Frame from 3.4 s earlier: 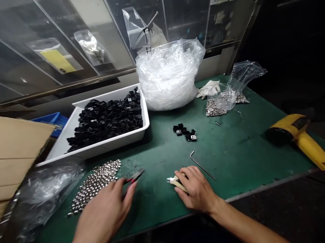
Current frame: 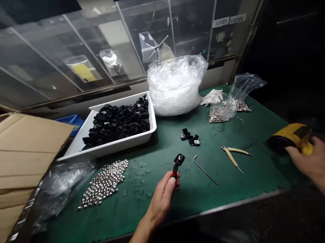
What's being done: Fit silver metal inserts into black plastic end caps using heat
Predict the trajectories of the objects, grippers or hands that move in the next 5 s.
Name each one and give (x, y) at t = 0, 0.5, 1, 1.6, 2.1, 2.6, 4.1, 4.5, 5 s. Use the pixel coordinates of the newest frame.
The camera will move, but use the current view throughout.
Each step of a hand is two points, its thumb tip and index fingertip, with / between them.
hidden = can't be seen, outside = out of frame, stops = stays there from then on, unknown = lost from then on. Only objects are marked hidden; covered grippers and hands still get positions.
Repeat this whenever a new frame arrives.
red and black pliers: (175, 169) (162, 180) (163, 164) (163, 162) stops
black plastic end cap: (179, 159) (168, 160) (166, 153) stops
yellow heat gun: (294, 137) (280, 150) (261, 169) (227, 169) stops
silver metal insert: (180, 158) (169, 159) (167, 153) (166, 153) stops
left hand: (174, 179)/(180, 178) (161, 179)/(170, 177) (162, 170)/(165, 165) (162, 169)/(164, 164) (163, 168)/(164, 164) (163, 168)/(164, 164) (164, 166)/(160, 163) stops

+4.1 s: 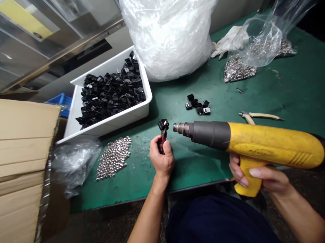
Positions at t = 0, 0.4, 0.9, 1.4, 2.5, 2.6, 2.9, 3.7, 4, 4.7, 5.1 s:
black plastic end cap: (163, 124) (164, 125) (165, 124) (166, 124) (167, 124) (167, 124) (168, 124) (170, 125) stops
silver metal insert: (166, 123) (167, 123) (168, 123) (168, 123) (169, 123) (170, 123) (171, 123) (173, 123) stops

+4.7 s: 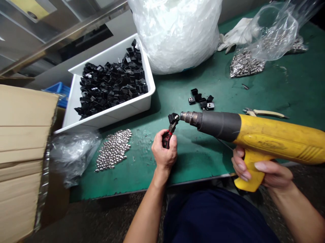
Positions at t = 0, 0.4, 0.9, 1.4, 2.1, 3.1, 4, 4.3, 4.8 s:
red and black pliers: (171, 129) (171, 129) (172, 128) (172, 129) (172, 129) (170, 128) (170, 135) (171, 136) (172, 136)
black plastic end cap: (173, 118) (174, 118) (174, 118) (174, 118) (174, 118) (172, 118) (178, 132) (180, 134) (182, 134)
yellow heat gun: (258, 133) (259, 133) (259, 133) (259, 133) (259, 132) (260, 133) (267, 134) (274, 131) (268, 132)
silver metal insert: (176, 117) (177, 117) (177, 117) (177, 117) (177, 117) (174, 117) (178, 128) (180, 130) (182, 131)
left hand: (173, 136)/(168, 131) (173, 136)/(168, 131) (174, 136)/(169, 131) (174, 136)/(169, 131) (174, 136)/(169, 132) (171, 136)/(167, 132) (161, 138)/(173, 152) stops
right hand: (262, 166)/(241, 156) (261, 166)/(242, 156) (261, 166)/(242, 156) (261, 166)/(242, 155) (261, 165)/(242, 156) (261, 166)/(242, 156) (275, 166)/(251, 157) (282, 161)/(258, 155) (279, 163)/(254, 157)

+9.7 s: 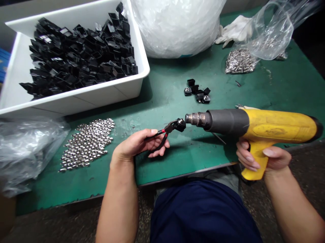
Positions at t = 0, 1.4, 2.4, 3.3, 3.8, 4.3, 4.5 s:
red and black pliers: (169, 128) hidden (160, 151) (172, 151) (172, 149) (168, 144) (166, 142)
black plastic end cap: (181, 125) hidden (165, 139) (177, 140) (176, 138) (171, 133) (168, 131)
yellow heat gun: (261, 125) outside outside stops
metal hex key: (219, 138) (219, 138) (208, 130) (218, 149) (209, 152) (195, 148) (187, 145)
silver metal insert: (181, 122) hidden (166, 140) (182, 141) (181, 139) (175, 134) (172, 131)
right hand: (269, 153)/(247, 147) outside (211, 131)/(212, 134) (214, 156)/(203, 151) (208, 160)/(197, 160) (193, 157)/(182, 160) (185, 155)/(176, 160)

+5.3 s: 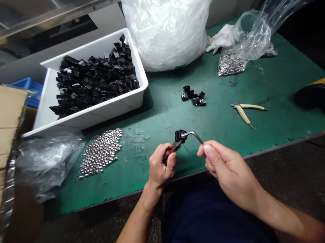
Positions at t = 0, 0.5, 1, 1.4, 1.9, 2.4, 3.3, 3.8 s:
red and black pliers: (176, 146) (183, 146) (186, 150) (183, 151) (178, 156) (171, 153) (175, 149) (170, 149)
black plastic end cap: (180, 136) (189, 138) (194, 144) (192, 146) (186, 149) (176, 144) (180, 139) (174, 139)
metal hex key: (200, 140) (207, 139) (212, 140) (210, 139) (200, 142) (191, 139) (192, 138) (199, 130)
silver metal insert: (183, 135) (192, 137) (199, 143) (197, 144) (189, 144) (179, 138) (181, 133) (192, 122)
left hand: (174, 154)/(174, 149) (179, 154)/(178, 151) (180, 157)/(180, 153) (178, 158)/(179, 155) (174, 163)/(179, 162) (166, 162)/(175, 161) (173, 158)/(177, 155) (168, 158)/(173, 157)
right hand: (206, 149)/(199, 159) (219, 145)/(217, 160) (225, 143)/(227, 156) (223, 143)/(227, 153) (206, 145)/(212, 154) (192, 144)/(197, 156) (199, 145)/(199, 155) (208, 133)/(208, 146)

